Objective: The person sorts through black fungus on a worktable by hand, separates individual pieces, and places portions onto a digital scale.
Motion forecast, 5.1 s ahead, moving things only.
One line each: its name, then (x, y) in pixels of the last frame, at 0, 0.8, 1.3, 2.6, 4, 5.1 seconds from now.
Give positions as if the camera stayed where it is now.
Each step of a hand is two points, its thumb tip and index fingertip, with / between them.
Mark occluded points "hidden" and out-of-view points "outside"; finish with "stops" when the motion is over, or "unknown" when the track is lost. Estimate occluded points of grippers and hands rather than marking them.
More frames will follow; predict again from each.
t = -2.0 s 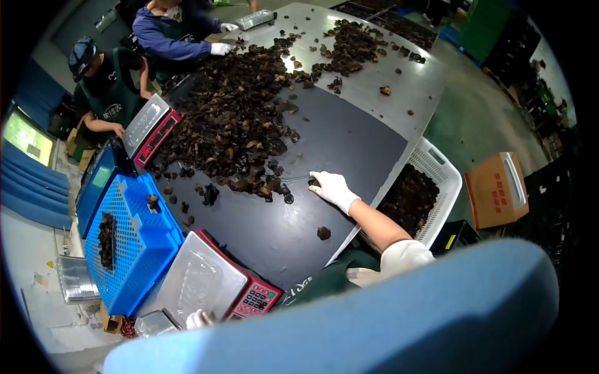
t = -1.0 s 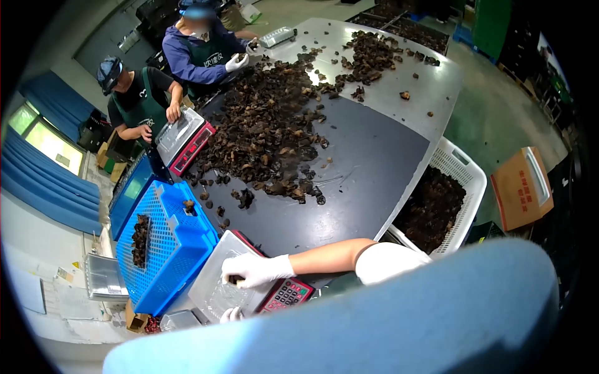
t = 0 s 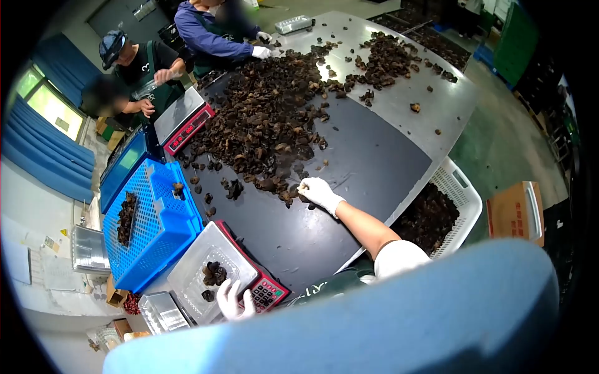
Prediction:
brown fungus scrap: (301, 190) (397, 174) hidden hidden hidden hidden
left hand: (246, 293)/(237, 284) (286, 187)/(282, 180) (275, 187)/(272, 187) (290, 201)/(278, 188) (297, 254)/(284, 242) (285, 239)/(281, 235)
right hand: (299, 193)/(300, 187) (400, 172)/(397, 171) (422, 158)/(426, 152) (294, 192)/(287, 173) (294, 196)/(288, 192) (299, 197)/(295, 193)

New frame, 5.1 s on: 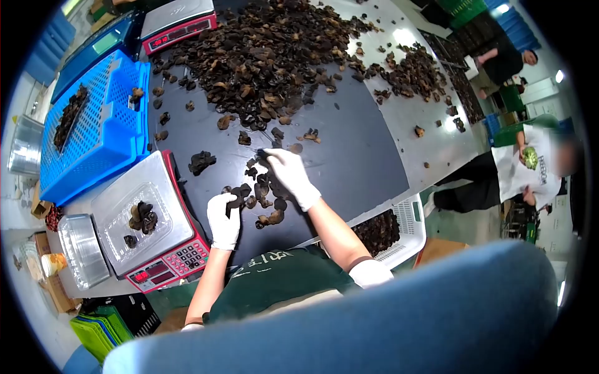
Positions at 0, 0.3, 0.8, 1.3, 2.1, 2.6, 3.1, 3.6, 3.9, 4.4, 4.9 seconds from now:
large black fungus clump: (201, 163) (201, 163) (201, 163) (201, 163) (201, 163) (201, 163) (201, 163) (210, 162) (252, 171) (258, 190) hidden
handful of black fungus: (234, 198) (234, 195) (244, 198) (251, 209) (236, 207) (243, 205) (232, 212) (229, 216) (234, 216) (242, 230) (249, 236)
left hand: (236, 204)/(234, 198) (236, 194)/(232, 182) (235, 189)/(246, 190) (248, 197)/(254, 201) (231, 197)/(236, 200) (242, 199)/(243, 195) (222, 208)/(227, 205) (221, 212)/(220, 211) (228, 202)/(231, 200) (242, 210)/(246, 207) (245, 218)/(251, 214)
right hand: (270, 162)/(267, 156) (302, 168)/(297, 168) (296, 189)/(292, 182) (293, 190)/(288, 187) (378, 202)/(385, 208) (345, 197)/(342, 191) (214, 182)/(209, 174) (207, 169)/(207, 154) (253, 179)/(248, 168) (265, 201)/(261, 181) (263, 226)/(251, 206)

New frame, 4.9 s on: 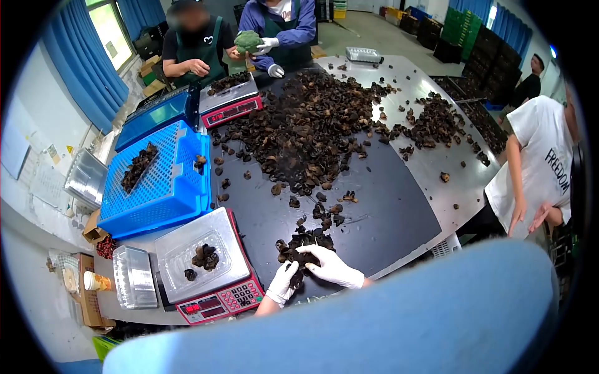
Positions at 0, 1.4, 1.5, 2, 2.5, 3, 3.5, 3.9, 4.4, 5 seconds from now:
handful of black fungus: (297, 278) (291, 281) (293, 280) (276, 264) (179, 261) (185, 263) stops
handful of black fungus: hidden hidden hidden hidden hidden hidden (285, 242) (282, 245) (318, 207) (310, 218)
left hand: (294, 261)/(299, 259) (294, 262)/(300, 260) (293, 261)/(299, 259) (276, 261)/(280, 248) (185, 261)/(179, 252) (237, 253)/(231, 241) (285, 246)/(283, 234) (283, 244)/(283, 241) (321, 209)/(319, 202) (317, 217)/(316, 213)
right hand: (309, 265)/(300, 249) (308, 269)/(301, 262) (307, 270)/(300, 263) (316, 251)/(314, 244) (311, 256)/(307, 249) (299, 236)/(298, 231) (392, 240)/(394, 238) (328, 241)/(329, 232) (359, 216)/(353, 216) (349, 203)/(350, 203)

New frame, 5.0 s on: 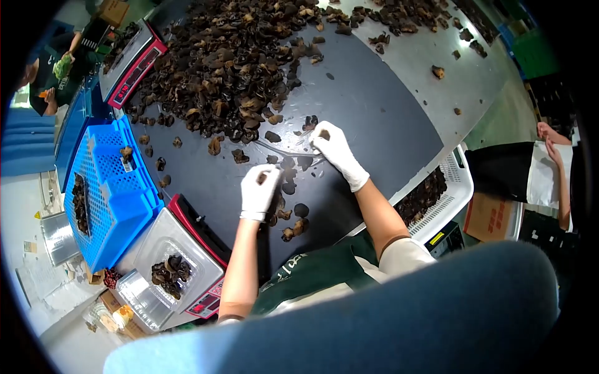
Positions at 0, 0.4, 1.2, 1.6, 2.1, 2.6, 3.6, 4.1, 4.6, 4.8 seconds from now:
handful of black fungus: (265, 178) (288, 190) (246, 160) (259, 190) (268, 207) (281, 208) (289, 228) (244, 262) (168, 279) (169, 280)
left hand: (274, 174)/(271, 168) (290, 191)/(286, 183) (245, 160)/(241, 154) (261, 190)/(261, 180) (275, 211)/(279, 208) (290, 213)/(292, 212) (275, 219)/(286, 222) (224, 258)/(227, 242) (176, 295)/(160, 290) (186, 298)/(156, 286)
right hand: (312, 139)/(314, 139) (277, 139)/(277, 130) (299, 170)/(290, 164) (295, 183)/(290, 181) (291, 198)/(286, 194) (295, 204)/(290, 200) (279, 206)/(273, 201) (235, 286)/(203, 262) (189, 292)/(170, 278) (178, 295)/(158, 284)

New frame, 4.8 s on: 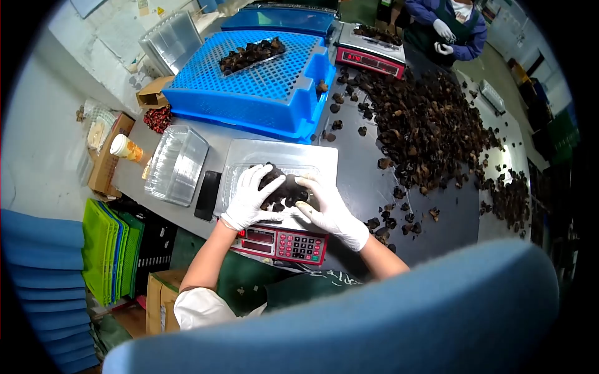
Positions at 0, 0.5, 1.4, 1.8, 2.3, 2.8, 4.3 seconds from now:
handful of black fungus: (284, 189) (264, 187) stops
handful of black fungus: hidden hidden hidden hidden hidden (367, 219) (360, 240)
left hand: (282, 216)/(281, 178) (258, 220)/(245, 167) (266, 222)/(247, 167) (366, 250)/(373, 224) (409, 234)/(415, 224) (389, 210)/(390, 209) (384, 240)/(384, 236)
right hand: (300, 207)/(300, 181) (279, 216)/(274, 171) (412, 184)/(414, 176) (395, 210)/(398, 197) (429, 239)/(432, 232) (423, 237)/(423, 228) (391, 225)/(393, 215)

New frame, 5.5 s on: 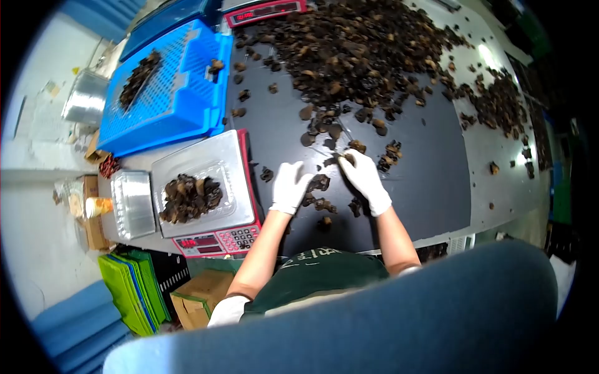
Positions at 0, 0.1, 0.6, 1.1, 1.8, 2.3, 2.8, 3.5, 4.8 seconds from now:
handful of black fungus: (311, 182) (318, 181) (281, 192) (186, 195) (191, 197) stops
few black fungus pieces: hidden hidden hidden hidden hidden (300, 203) (302, 199) (345, 152) (350, 203)
left hand: (309, 176)/(302, 169) (318, 181)/(311, 173) (264, 204)/(266, 195) (174, 210)/(166, 191) (146, 217)/(144, 204) (293, 226)/(296, 211) (305, 199)/(304, 191) (346, 157)/(345, 148) (354, 199)/(357, 192)
right hand: (340, 160)/(343, 156) (348, 166)/(350, 162) (305, 182)/(306, 174) (196, 207)/(186, 189) (283, 227)/(279, 218) (375, 254)/(377, 253) (329, 218)/(335, 200) (379, 170)/(389, 144) (391, 209)/(400, 202)

